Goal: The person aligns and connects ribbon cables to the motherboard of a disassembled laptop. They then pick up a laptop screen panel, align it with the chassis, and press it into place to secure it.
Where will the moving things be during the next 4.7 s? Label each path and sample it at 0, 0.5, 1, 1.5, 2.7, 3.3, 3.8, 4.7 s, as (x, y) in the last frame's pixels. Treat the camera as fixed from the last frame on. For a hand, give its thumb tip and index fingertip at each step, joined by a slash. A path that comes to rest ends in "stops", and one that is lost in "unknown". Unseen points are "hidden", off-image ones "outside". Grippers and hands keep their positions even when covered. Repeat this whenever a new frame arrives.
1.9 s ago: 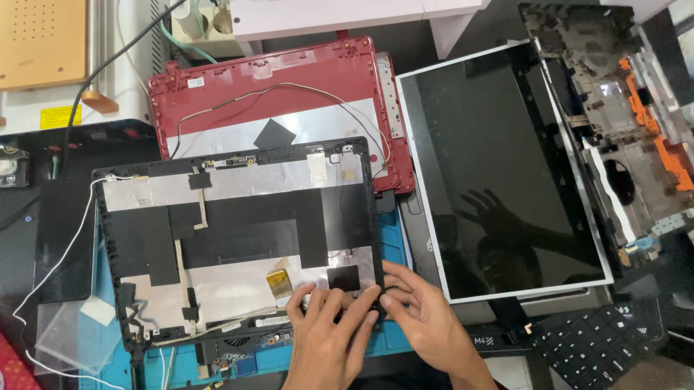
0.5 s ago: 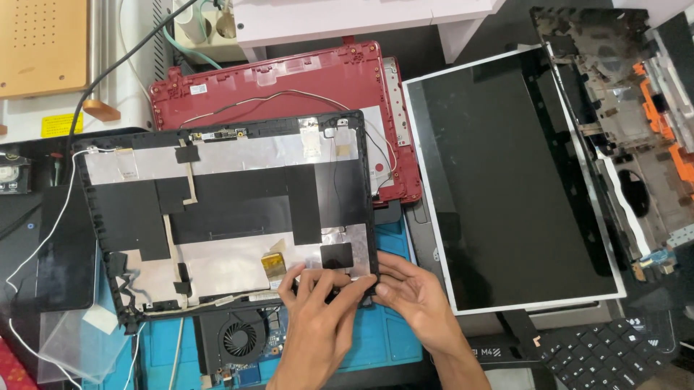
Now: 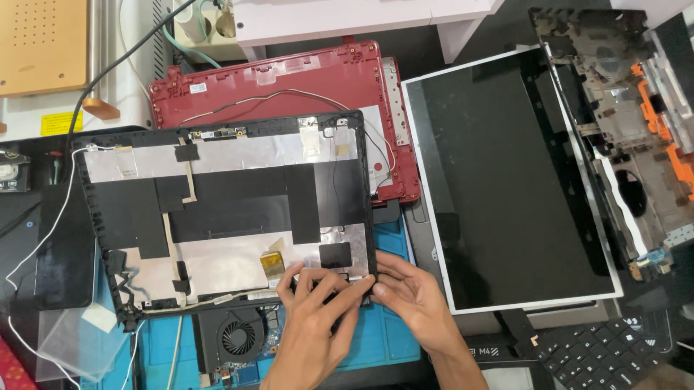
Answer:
left hand: (356, 305)/(370, 280) (360, 304)/(368, 282) (369, 304)/(369, 281) (363, 303)/(369, 279) (350, 304)/(359, 290) (343, 301)/(353, 279) (345, 294)/(348, 280) (347, 291)/(347, 275)

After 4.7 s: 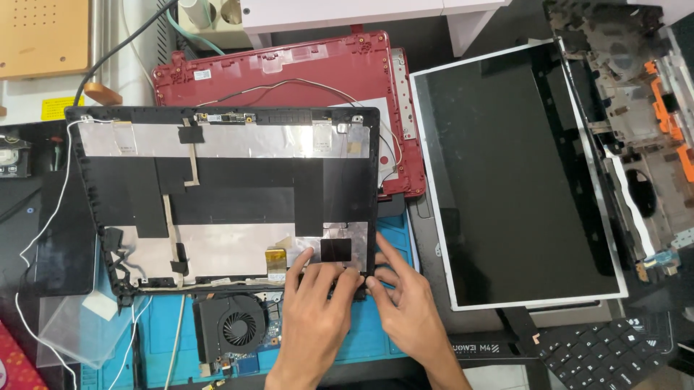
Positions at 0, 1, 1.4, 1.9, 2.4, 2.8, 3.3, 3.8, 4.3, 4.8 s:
left hand: (353, 285)/(355, 269) (342, 304)/(356, 279) (338, 312)/(356, 285) (340, 309)/(356, 282) (350, 321)/(362, 284) (344, 317)/(361, 286) (346, 318)/(358, 287) (349, 319)/(358, 285) (337, 313)/(356, 289) (336, 311)/(352, 286)
right hand: (369, 282)/(376, 234) (368, 281)/(375, 235) (369, 283)/(369, 240) (367, 283)/(366, 240) (372, 284)/(363, 253) stops

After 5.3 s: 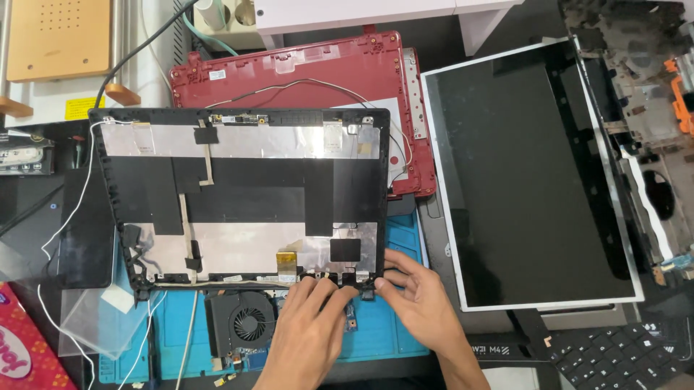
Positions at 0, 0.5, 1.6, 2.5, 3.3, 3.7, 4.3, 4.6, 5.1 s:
black laptop lid with foil lining: (245, 199) (243, 198) (240, 198) (240, 199) (242, 200) (245, 203) (242, 204) (250, 208) (258, 207)
display ribbon cable with gold connector: (233, 283) (233, 283) (233, 283) (233, 283) (233, 283) (233, 283) (233, 283) (233, 283) (226, 295)
left hand: (341, 316)/(352, 290) (353, 286)/(349, 276) (344, 299)/(348, 278) (341, 311)/(349, 281) (341, 303)/(337, 290) (264, 315)/(258, 312) (257, 330)/(245, 327) (222, 336)/(216, 327) (227, 309)/(219, 286)

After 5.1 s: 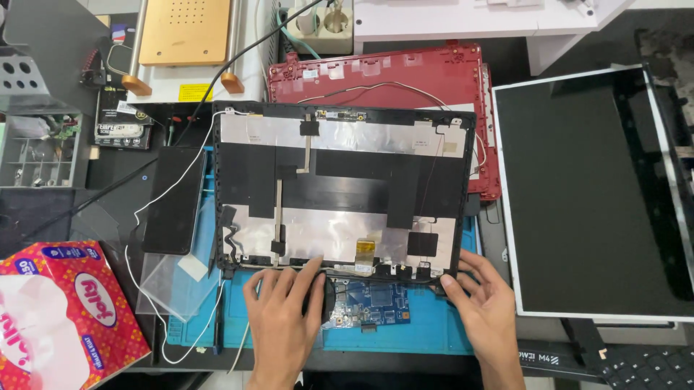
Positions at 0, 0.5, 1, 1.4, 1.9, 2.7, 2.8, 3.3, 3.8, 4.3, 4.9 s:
black laptop lid with foil lining: (340, 195) (345, 198) (353, 195) (350, 194) (352, 192) (390, 171) (394, 172) (376, 195) (380, 196) (384, 194) (377, 187)
display ribbon cable with gold connector: (314, 270) (316, 270) (321, 302) (329, 288) (344, 266) stops
left hand: (321, 281)/(316, 259) (318, 276)/(313, 269) (335, 304)/(324, 298) (297, 298)/(297, 272) (265, 281)/(268, 259) (240, 298)/(234, 295) (225, 290)/(220, 284) (246, 194)/(243, 182) (256, 199)/(258, 189) (258, 198)/(255, 188) (235, 141)/(226, 115)
right hand: (444, 280)/(454, 250) (454, 276)/(461, 251) (455, 271)/(460, 251) (453, 269)/(458, 248) (458, 269)/(451, 253) (487, 268)/(483, 246) (490, 269)/(486, 249) (486, 272)/(482, 254) (478, 271)/(516, 236) (504, 229)/(526, 199) (331, 186)/(327, 143)

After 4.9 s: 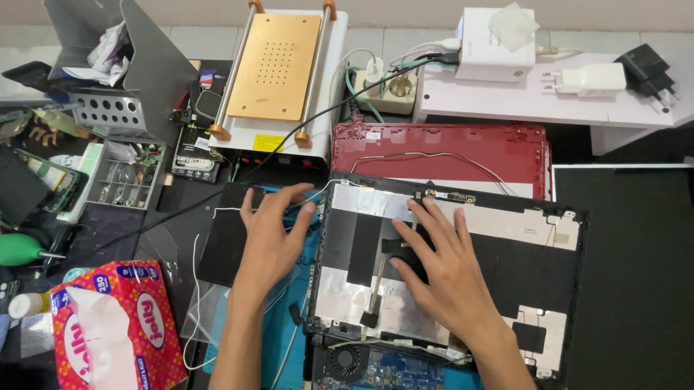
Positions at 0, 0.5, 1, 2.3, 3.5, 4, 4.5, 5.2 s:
thin white antenna wire: (215, 212) (222, 216) (230, 216) (216, 213) (227, 219) (216, 229) stops
left hand: (309, 208)/(305, 183) (337, 180)/(328, 173) (331, 173)/(329, 173) (327, 182)/(320, 180) (329, 180)/(319, 182) (315, 181)/(313, 180) (313, 186)/(311, 181) (314, 191)/(318, 182)
right hand: (395, 264)/(397, 223) (406, 227)/(407, 195) (368, 204)/(378, 182) (354, 189)/(370, 182) (353, 189)/(371, 183) (352, 188)/(370, 182) (353, 189)/(371, 183) (336, 176)/(366, 180)

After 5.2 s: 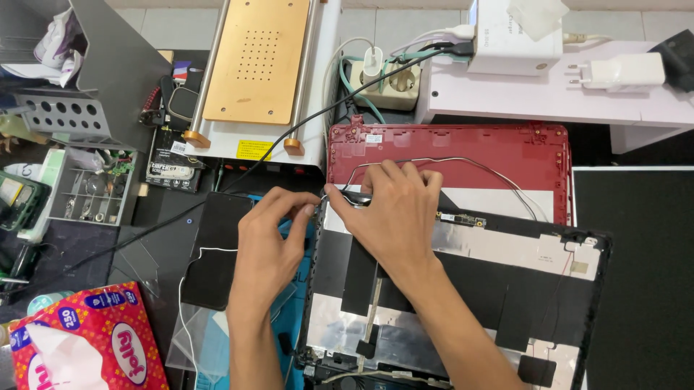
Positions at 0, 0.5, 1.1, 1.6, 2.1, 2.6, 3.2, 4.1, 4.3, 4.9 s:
thin white antenna wire: (202, 249) (201, 250) (212, 247) (213, 247) (212, 252) (208, 254) (206, 255) (210, 260) (212, 261) (210, 276)
left hand: (309, 207)/(312, 197) (308, 208)/(310, 198) (314, 216)/(314, 207) (315, 216)/(317, 209) (307, 220)/(314, 205) (306, 229)/(321, 205) (308, 224)/(312, 214) (311, 229)/(314, 216) (312, 233)/(313, 219) (317, 241)/(316, 225)
right hand: (333, 189)/(367, 193) (336, 195)/(358, 192) (334, 195)/(361, 190) (333, 195)/(360, 191) (334, 196)/(360, 191) (333, 197)/(363, 193) (333, 196)/(359, 191) (330, 206)/(360, 194) (330, 207)/(360, 194) (331, 214)/(358, 192)

